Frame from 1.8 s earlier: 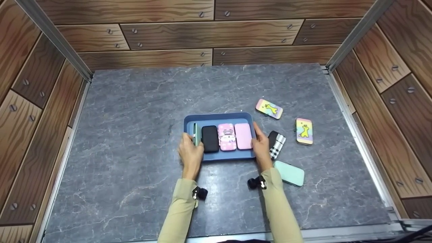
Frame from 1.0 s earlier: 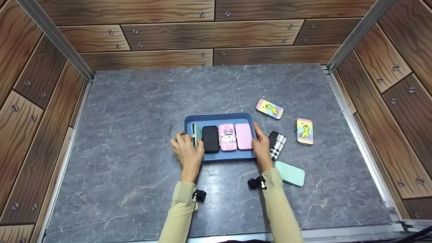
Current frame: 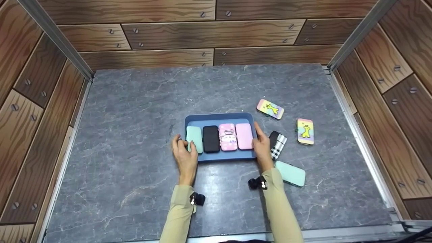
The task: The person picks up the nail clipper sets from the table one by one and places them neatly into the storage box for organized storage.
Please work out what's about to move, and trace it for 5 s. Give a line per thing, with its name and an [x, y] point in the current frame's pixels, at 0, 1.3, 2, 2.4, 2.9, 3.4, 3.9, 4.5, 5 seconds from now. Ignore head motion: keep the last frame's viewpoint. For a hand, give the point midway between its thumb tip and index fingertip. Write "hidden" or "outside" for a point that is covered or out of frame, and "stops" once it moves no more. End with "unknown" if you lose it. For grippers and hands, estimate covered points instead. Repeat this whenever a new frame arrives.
right hand: [259, 135] [259, 135] [260, 134] [259, 134] [264, 136] [280, 138] [284, 143] stops

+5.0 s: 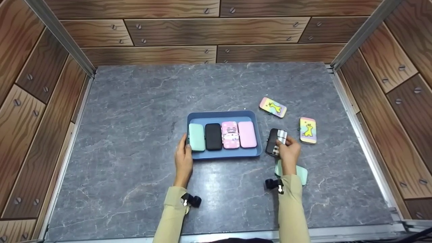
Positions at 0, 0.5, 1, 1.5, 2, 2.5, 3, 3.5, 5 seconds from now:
black and white plaid nail clipper case: [276, 142] [277, 139] [270, 135] [254, 132] [243, 130] [230, 130] [219, 132] [211, 133] [198, 136]
right hand: [286, 142] [287, 140] [278, 135] [265, 132] [253, 129] [241, 129] [230, 131] [222, 132] [210, 136]

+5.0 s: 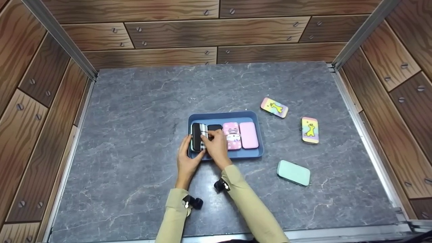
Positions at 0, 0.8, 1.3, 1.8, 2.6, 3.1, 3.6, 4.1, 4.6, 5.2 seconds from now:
right hand: [211, 137] [215, 137] [230, 133] [249, 131] [271, 137] [287, 151] [293, 168] [294, 172] [297, 173] [301, 171]

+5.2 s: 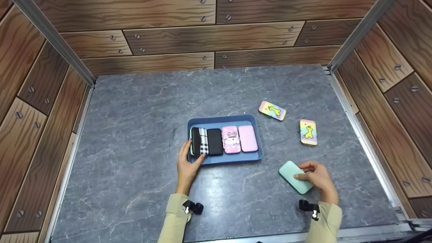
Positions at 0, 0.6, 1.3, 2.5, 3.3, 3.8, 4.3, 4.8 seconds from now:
mint green nail clipper case: [296, 177] [298, 173] [293, 163] [269, 141] [246, 133] [239, 131] [231, 133] [222, 136]
right hand: [300, 173] [303, 169] [300, 161] [277, 141] [256, 134] [249, 133] [241, 134] [233, 138]

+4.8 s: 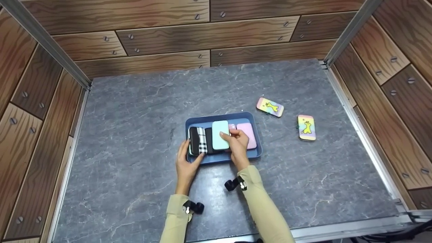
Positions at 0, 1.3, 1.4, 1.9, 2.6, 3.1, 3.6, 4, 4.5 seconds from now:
right hand: [231, 136] [223, 138] [223, 139] [223, 140] [224, 140] [224, 140] [228, 137] [236, 131] [245, 127]

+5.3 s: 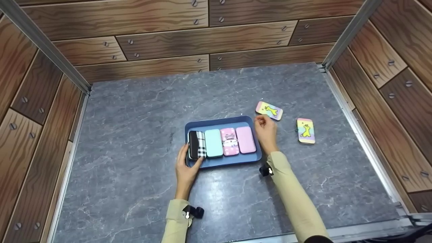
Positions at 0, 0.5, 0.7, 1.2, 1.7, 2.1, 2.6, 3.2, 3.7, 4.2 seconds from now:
right hand: [261, 123] [270, 120] [274, 117] [275, 112] [274, 114] [274, 116] [273, 118] [273, 119] [276, 121] [278, 119]

